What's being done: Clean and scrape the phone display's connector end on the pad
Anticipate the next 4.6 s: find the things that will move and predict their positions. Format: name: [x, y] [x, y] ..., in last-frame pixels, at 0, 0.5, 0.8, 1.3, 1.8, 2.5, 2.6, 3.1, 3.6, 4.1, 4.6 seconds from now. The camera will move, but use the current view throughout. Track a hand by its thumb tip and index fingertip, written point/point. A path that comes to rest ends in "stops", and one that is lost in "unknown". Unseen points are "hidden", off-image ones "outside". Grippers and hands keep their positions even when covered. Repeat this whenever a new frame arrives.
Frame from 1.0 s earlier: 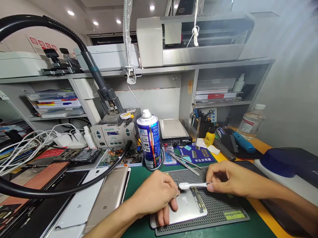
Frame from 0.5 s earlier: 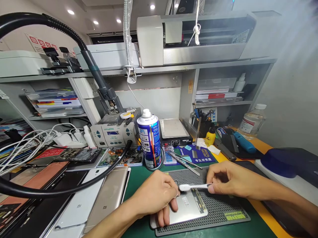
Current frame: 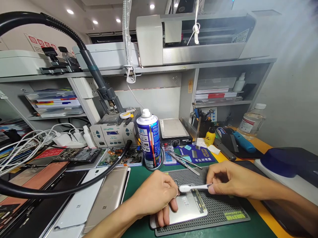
left hand: [177, 199]/[180, 199] [179, 198]/[180, 199] [180, 198]/[180, 199] [184, 198]/[179, 198] stops

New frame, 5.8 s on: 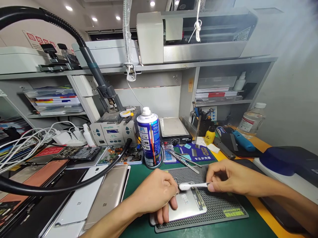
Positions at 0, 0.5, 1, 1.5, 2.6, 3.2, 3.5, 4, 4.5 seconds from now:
left hand: [177, 196]/[179, 196] [178, 196]/[179, 196] [176, 196]/[179, 196] [176, 196]/[179, 196] [181, 192]/[179, 194] [174, 193]/[178, 195] [178, 192]/[177, 195] [184, 190]/[178, 196] [180, 192]/[178, 195]

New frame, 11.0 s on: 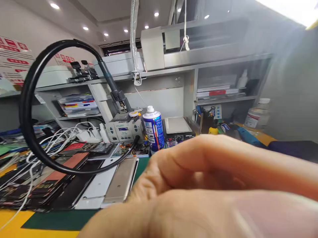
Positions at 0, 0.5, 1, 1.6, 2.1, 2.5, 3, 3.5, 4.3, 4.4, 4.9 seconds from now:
silver-backed phone display: hidden [178, 188] [179, 190] [178, 191] [179, 191] [178, 191] [179, 188] [178, 183] [182, 151] [183, 155] [198, 176]
white toothbrush: hidden [211, 172] [213, 174] [219, 180] [218, 178] [216, 176] [213, 167] [214, 153] [215, 152] [214, 153] [222, 149]

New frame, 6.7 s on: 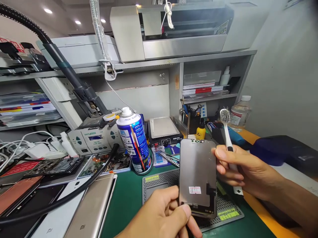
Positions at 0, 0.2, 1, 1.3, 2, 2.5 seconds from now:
silver-backed phone display: [198, 178] [199, 178] [195, 179] [191, 180] [188, 183] [193, 186]
white toothbrush: [230, 148] [233, 150] [228, 150] [218, 154] [211, 164] [215, 162]
left hand: [207, 205]/[196, 215] [203, 206]/[197, 215] [199, 208]/[193, 219] [186, 203]/[185, 209] [177, 196]/[184, 208] [203, 228]/[193, 234]
right hand: [215, 152]/[219, 169] [217, 157]/[223, 174] [207, 155]/[216, 177] [198, 156]/[206, 176] [192, 167]/[204, 184] [194, 159]/[206, 179]

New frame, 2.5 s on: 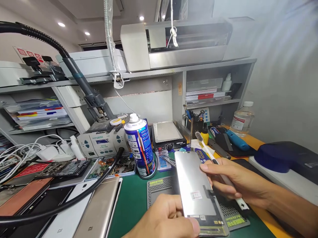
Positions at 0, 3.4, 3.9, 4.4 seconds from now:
silver-backed phone display: [197, 190] hidden [170, 206] [173, 223]
white toothbrush: [218, 167] [183, 169] [181, 175] [189, 176]
right hand: [198, 164]/[210, 184] [192, 180]/[183, 174] [197, 184]/[194, 187] [197, 156]/[197, 152]

